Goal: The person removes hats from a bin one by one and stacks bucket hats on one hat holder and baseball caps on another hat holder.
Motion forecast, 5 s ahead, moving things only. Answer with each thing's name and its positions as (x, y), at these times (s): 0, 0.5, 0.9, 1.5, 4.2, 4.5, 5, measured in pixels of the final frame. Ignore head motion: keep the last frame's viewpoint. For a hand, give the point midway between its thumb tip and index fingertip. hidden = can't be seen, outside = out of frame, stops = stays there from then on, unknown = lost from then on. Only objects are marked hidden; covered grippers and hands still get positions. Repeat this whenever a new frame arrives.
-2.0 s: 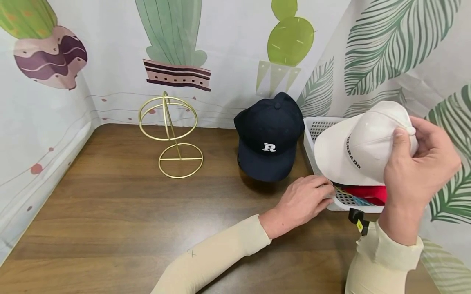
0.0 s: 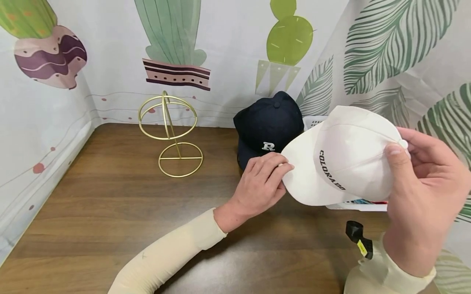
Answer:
white Colorado baseball cap: (344, 157) (328, 164) (315, 165) (298, 164) (284, 161) (280, 150) (277, 128)
left hand: (279, 171) (275, 176) (271, 181) (259, 182) (239, 175) (235, 168) (240, 159)
right hand: (386, 139) (367, 146) (353, 144) (338, 142) unknown

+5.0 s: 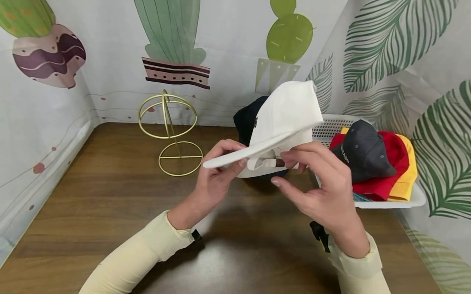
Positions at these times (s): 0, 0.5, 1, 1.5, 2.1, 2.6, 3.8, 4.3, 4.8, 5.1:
white Colorado baseball cap: (278, 127) (277, 122) (285, 126) (282, 122) (278, 116) (273, 115) (273, 106) (277, 105) (281, 105) (281, 107)
left hand: (241, 158) (242, 158) (245, 164) (242, 161) (235, 154) (228, 148) (215, 138) (212, 136) (212, 137) (211, 140)
right hand: (274, 167) (258, 169) (256, 167) (260, 166) (274, 161) (299, 150) (338, 132) (357, 130) (363, 131) (356, 135)

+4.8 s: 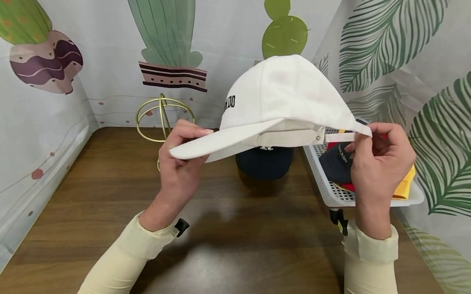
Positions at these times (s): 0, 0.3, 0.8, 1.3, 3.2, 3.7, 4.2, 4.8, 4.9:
white Colorado baseball cap: (276, 106) (276, 108) (278, 131) (279, 139) (310, 169) (294, 193) (282, 193) (273, 181) (272, 178)
left hand: (208, 139) (206, 142) (216, 164) (227, 173) (257, 247) (234, 156) (228, 156) (224, 145) (224, 143)
right hand: (358, 130) (351, 134) (327, 134) (325, 132) (342, 204) unknown

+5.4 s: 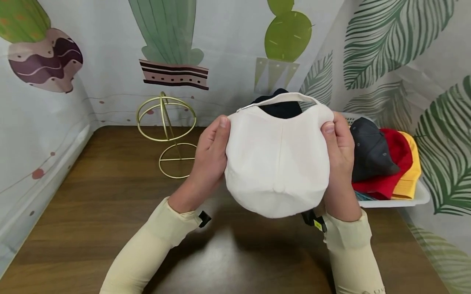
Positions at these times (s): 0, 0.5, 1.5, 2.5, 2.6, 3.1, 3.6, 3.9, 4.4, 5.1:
white Colorado baseball cap: (278, 159) (275, 137) (273, 126) (271, 134) (271, 136) stops
left hand: (229, 125) (233, 96) (235, 90) (234, 107) (235, 110) (234, 112) (234, 113) (235, 113) (237, 113) (230, 115)
right hand: (315, 120) (306, 94) (293, 86) (288, 103) (288, 106) (288, 109) (290, 110) (290, 110) (294, 113) (296, 113)

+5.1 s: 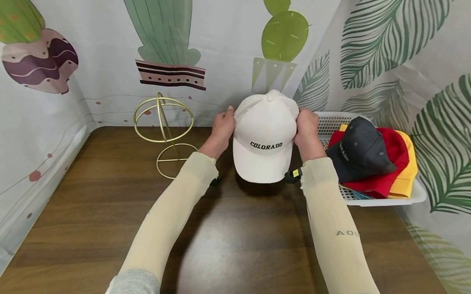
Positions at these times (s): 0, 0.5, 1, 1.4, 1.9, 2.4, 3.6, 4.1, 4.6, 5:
left hand: (227, 115) (224, 116) (224, 115) (223, 114) (225, 117) (230, 121) (268, 148) (284, 161) (299, 171) (313, 178)
right hand: (293, 113) (296, 113) (294, 110) (300, 107) (303, 106) (309, 110) (347, 108) (376, 110) (391, 112) (395, 114)

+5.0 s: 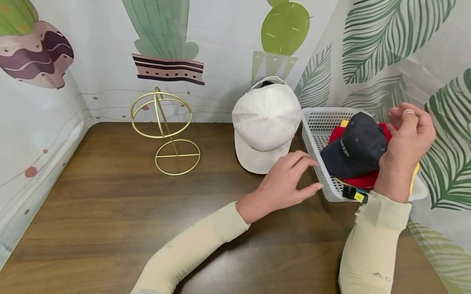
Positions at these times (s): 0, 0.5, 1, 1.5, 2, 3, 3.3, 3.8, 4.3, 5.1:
dark gray baseball cap: (355, 147) (355, 147) (355, 147) (353, 148) (353, 147) (352, 145) (355, 143) (367, 141) (373, 138) (389, 139)
left hand: (313, 175) (324, 183) (329, 189) stops
right hand: (398, 109) (391, 112) (375, 121) (369, 128) (359, 136) (363, 126) (368, 124) (379, 121) (384, 120) (399, 117)

